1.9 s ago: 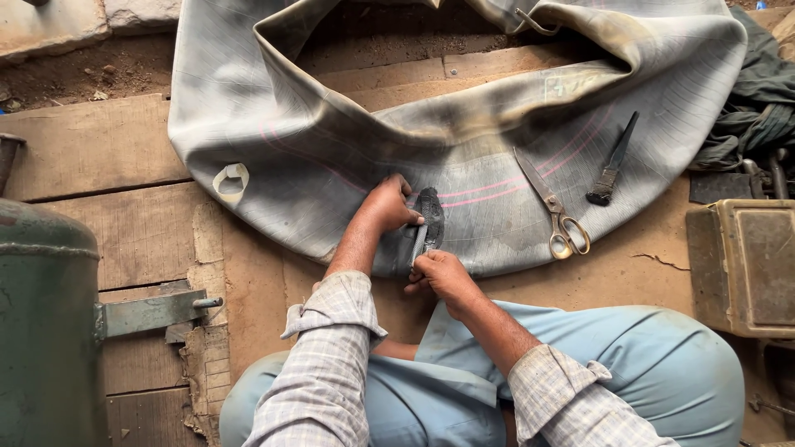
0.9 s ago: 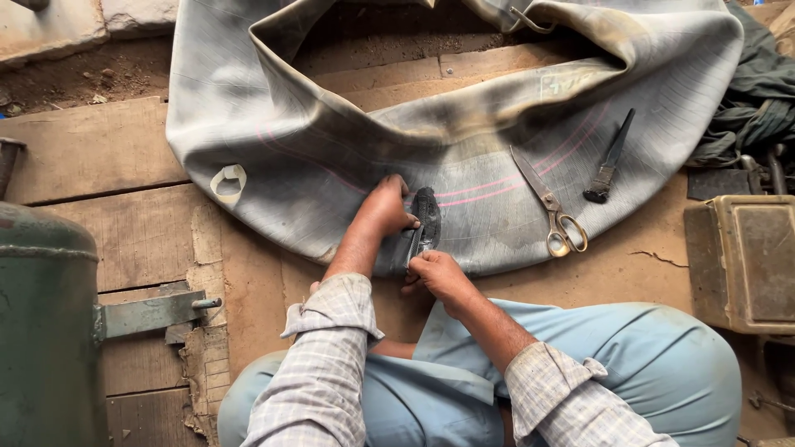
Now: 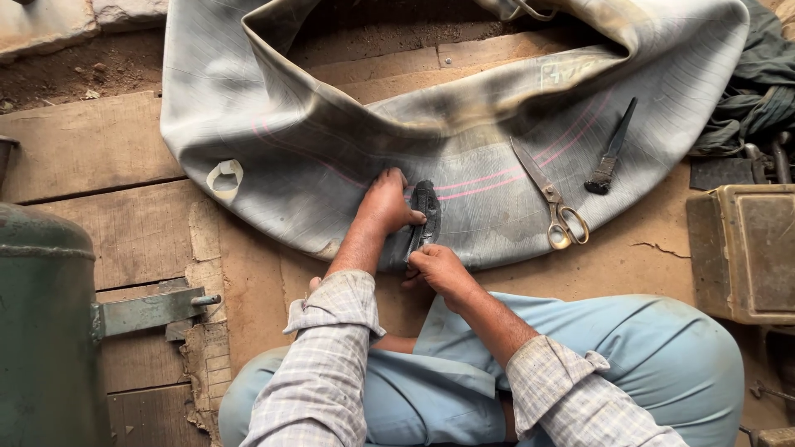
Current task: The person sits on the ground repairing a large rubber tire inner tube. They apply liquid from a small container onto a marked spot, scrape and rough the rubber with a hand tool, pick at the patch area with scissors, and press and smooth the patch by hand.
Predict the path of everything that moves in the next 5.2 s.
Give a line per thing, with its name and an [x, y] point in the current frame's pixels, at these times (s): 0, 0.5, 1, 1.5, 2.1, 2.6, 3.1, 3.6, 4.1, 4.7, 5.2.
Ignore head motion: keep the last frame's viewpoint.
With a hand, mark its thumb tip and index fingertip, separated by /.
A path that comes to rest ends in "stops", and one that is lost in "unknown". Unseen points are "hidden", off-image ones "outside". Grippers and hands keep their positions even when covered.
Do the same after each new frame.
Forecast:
left hand: [422, 223]/[402, 183] [418, 221]/[402, 185] [417, 226]/[404, 185] [422, 228]/[404, 183] [414, 225]/[400, 184] [417, 232]/[398, 186] [416, 231]/[398, 212] [421, 233]/[398, 202] [422, 234]/[398, 205] [420, 235]/[408, 249] [412, 235]/[405, 246]
right hand: [411, 259]/[409, 268] [414, 260]/[417, 271] [417, 262]/[421, 273] [416, 263]/[418, 272] [415, 263]/[418, 274] [419, 265]/[425, 274] [418, 261]/[422, 269] [418, 264]/[423, 270] [418, 266]/[421, 272] [415, 255]/[415, 264] [523, 172]/[553, 154]

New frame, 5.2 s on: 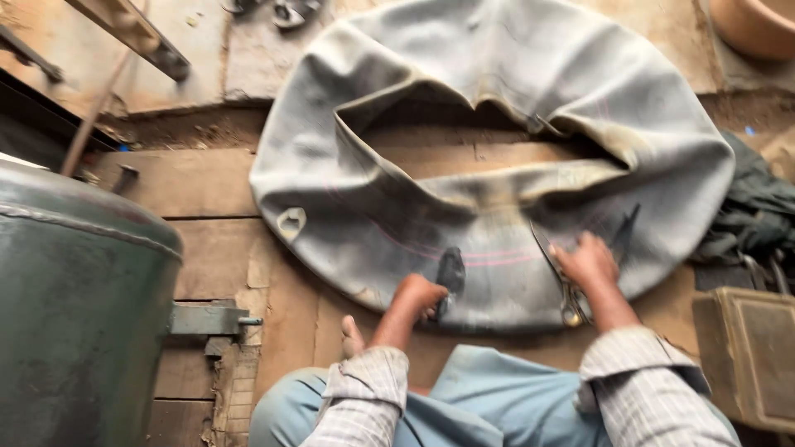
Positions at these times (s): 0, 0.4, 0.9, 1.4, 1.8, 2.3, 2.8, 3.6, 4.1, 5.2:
large metal scissors with brass handles: [559, 273] [563, 279] [519, 267] [517, 278] [513, 277] [514, 280] [507, 277] [508, 278] [508, 283] [512, 286]
right hand: [551, 249]/[579, 237] [547, 271]/[567, 262] [493, 257]/[495, 263] [474, 269]/[490, 272] [472, 269]/[487, 273] [479, 262]/[489, 280] [468, 265]/[481, 268] [466, 266]/[477, 266] [468, 268]/[477, 270] [471, 267]/[480, 277]

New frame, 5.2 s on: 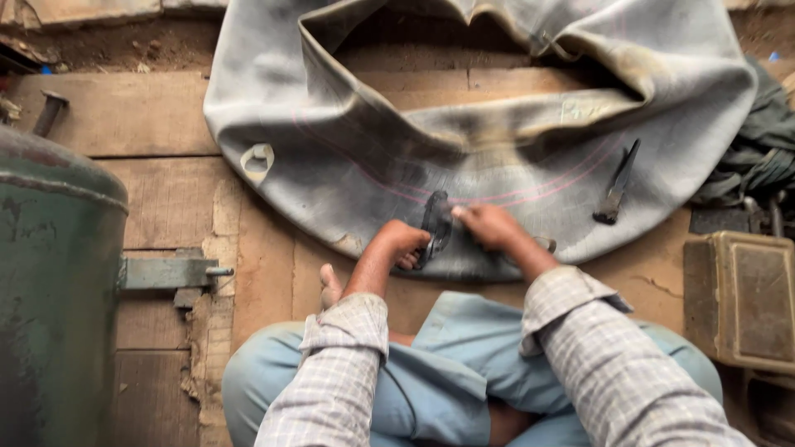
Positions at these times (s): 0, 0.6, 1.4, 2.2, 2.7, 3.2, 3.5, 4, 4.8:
large metal scissors with brass handles: [497, 230] [495, 230] [499, 234] [489, 231] [492, 226] [498, 224] [497, 219] [496, 209] [497, 219]

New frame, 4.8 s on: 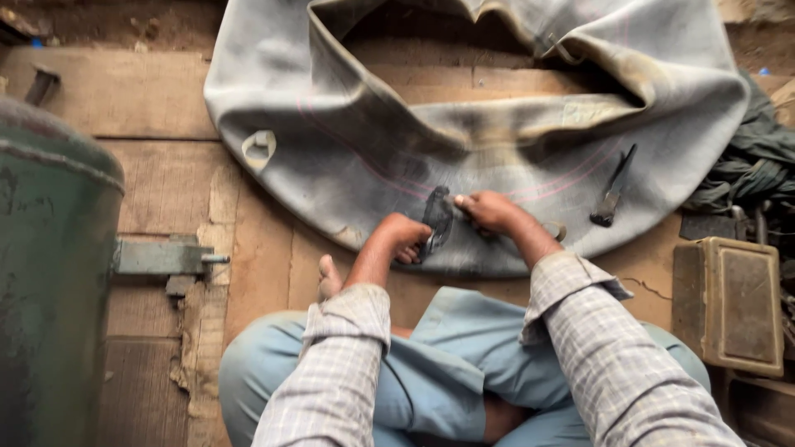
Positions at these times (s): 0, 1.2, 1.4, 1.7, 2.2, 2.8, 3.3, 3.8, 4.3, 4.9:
large metal scissors with brass handles: [499, 220] [501, 226] [505, 230] [503, 229] [499, 227] [501, 233] [499, 230] [505, 234] [502, 238] [498, 250]
right hand: [456, 197]/[465, 216] [449, 210]/[465, 228] [457, 209]/[463, 228] [451, 213]/[465, 229] [442, 214]/[460, 220] [449, 220]/[460, 228] [447, 222]/[460, 225] [451, 223]/[464, 232] [445, 231]/[460, 235] [443, 236]/[457, 239]

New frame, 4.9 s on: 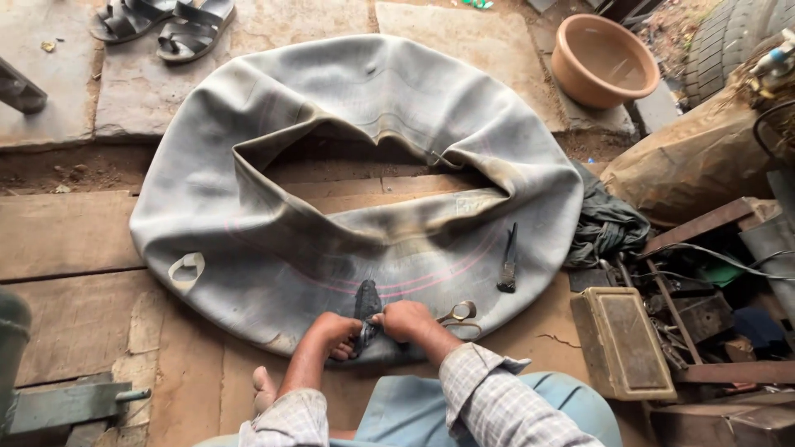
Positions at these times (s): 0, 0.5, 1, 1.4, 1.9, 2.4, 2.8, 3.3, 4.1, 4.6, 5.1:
large metal scissors with brass handles: [425, 323] [424, 320] [426, 309] [428, 309] [428, 312] [428, 312] [427, 310] [427, 304] [428, 305] [425, 301] [427, 295]
left hand: [361, 328]/[353, 336] [364, 328]/[360, 338] [366, 320]/[364, 331] [360, 300]/[362, 330] [362, 302]/[363, 334] [360, 301]/[362, 333] [359, 301]/[361, 333] [359, 300]/[362, 332] [359, 294]/[359, 334] stops
right hand: [373, 319]/[387, 320] [379, 310]/[391, 319] [379, 302]/[391, 311] [374, 311]/[388, 313] [372, 317]/[389, 315] [370, 310]/[392, 321] [377, 305]/[394, 314] [375, 304]/[392, 305] [373, 300]/[389, 300] [370, 297]/[389, 298] [372, 291]/[391, 302]

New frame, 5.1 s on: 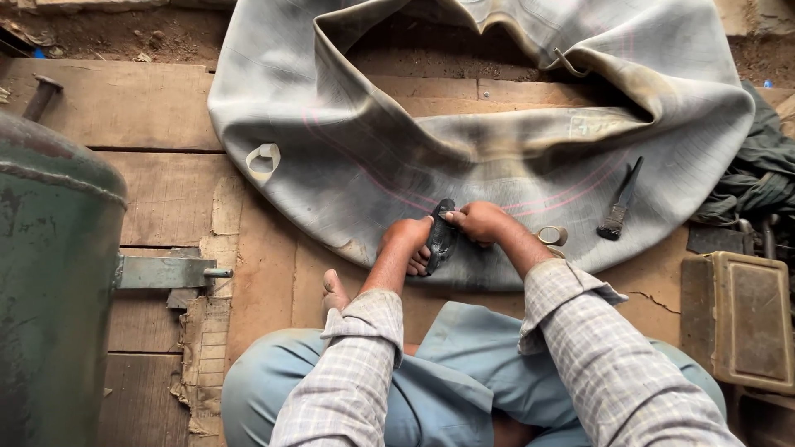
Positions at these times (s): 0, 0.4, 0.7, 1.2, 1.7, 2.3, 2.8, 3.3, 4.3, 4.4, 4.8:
large metal scissors with brass handles: [503, 230] [500, 230] [505, 228] [501, 231] [500, 233] [500, 233] [509, 231] [513, 247] [514, 266] [497, 262] [465, 252]
dark rubber patch strip: [434, 246] [432, 248] [434, 246] [432, 247] [432, 246] [431, 247] [431, 250] [423, 250] [437, 227] stops
left hand: [430, 215]/[426, 256] [427, 215]/[422, 257] [431, 213]/[426, 254] [429, 218]/[423, 257] [428, 217]/[423, 257] [427, 218]/[422, 257] [435, 225]/[423, 254] [420, 245]/[428, 241] [444, 234]/[439, 228] stops
right hand: [443, 215]/[460, 230] [444, 214]/[459, 219] [446, 211]/[461, 223] [447, 207]/[459, 222] [450, 205]/[463, 216] [447, 207]/[462, 219] [496, 226]/[508, 212] [535, 273]/[542, 256] [520, 316]/[551, 275] [502, 311]/[532, 268] [471, 300]/[496, 257]

